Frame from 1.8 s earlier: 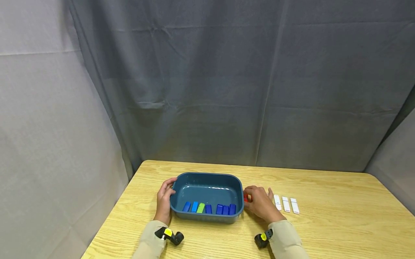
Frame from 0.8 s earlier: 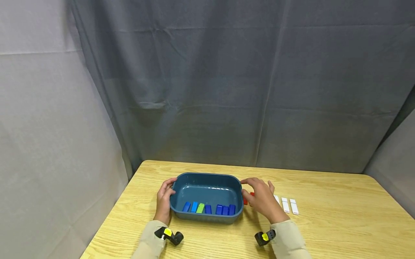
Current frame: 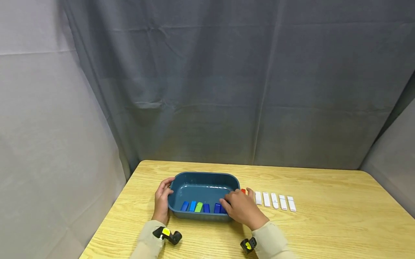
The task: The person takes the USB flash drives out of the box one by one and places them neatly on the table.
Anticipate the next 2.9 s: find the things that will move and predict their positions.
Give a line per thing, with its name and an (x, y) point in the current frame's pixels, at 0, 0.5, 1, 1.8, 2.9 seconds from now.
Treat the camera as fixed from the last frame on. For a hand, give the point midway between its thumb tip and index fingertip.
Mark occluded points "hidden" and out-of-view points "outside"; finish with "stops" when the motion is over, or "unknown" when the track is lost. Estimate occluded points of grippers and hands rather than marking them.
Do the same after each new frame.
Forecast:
right hand: (228, 200) (229, 200) (227, 201) (231, 208) (230, 209)

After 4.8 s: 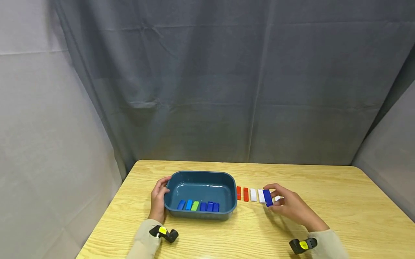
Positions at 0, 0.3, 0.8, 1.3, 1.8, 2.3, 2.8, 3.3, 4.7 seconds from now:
dark blue USB flash drive: (268, 198) (277, 204) (286, 212) (289, 216) (289, 217) (290, 217) (290, 217) (290, 217) hidden
right hand: (271, 196) (279, 203) (287, 210) (290, 214) (291, 214) (291, 214) (292, 215) (292, 215) (260, 199)

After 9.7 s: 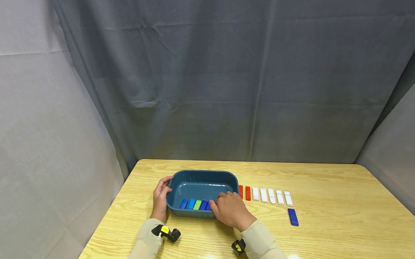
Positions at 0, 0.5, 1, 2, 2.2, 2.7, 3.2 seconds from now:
dark blue USB flash drive: hidden hidden hidden (212, 209) (213, 208) (214, 194) (237, 190)
right hand: (222, 205) (221, 204) (222, 205) (219, 209) (219, 207) (219, 192) (240, 189)

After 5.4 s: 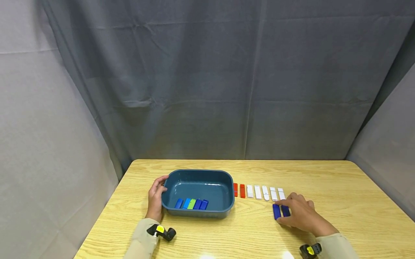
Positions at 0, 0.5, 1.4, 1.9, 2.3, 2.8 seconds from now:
right hand: (279, 210) (280, 210) (288, 211) (282, 211) (282, 211) (273, 203)

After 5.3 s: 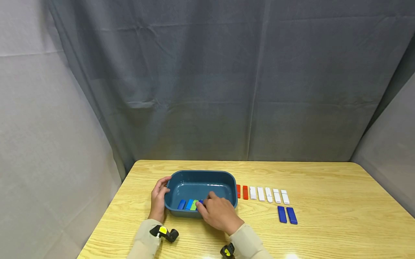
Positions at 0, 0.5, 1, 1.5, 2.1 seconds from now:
dark blue USB flash drive: hidden (206, 203) (209, 199) (209, 199) (211, 192)
right hand: (208, 207) (208, 205) (211, 198) (211, 198) (214, 189)

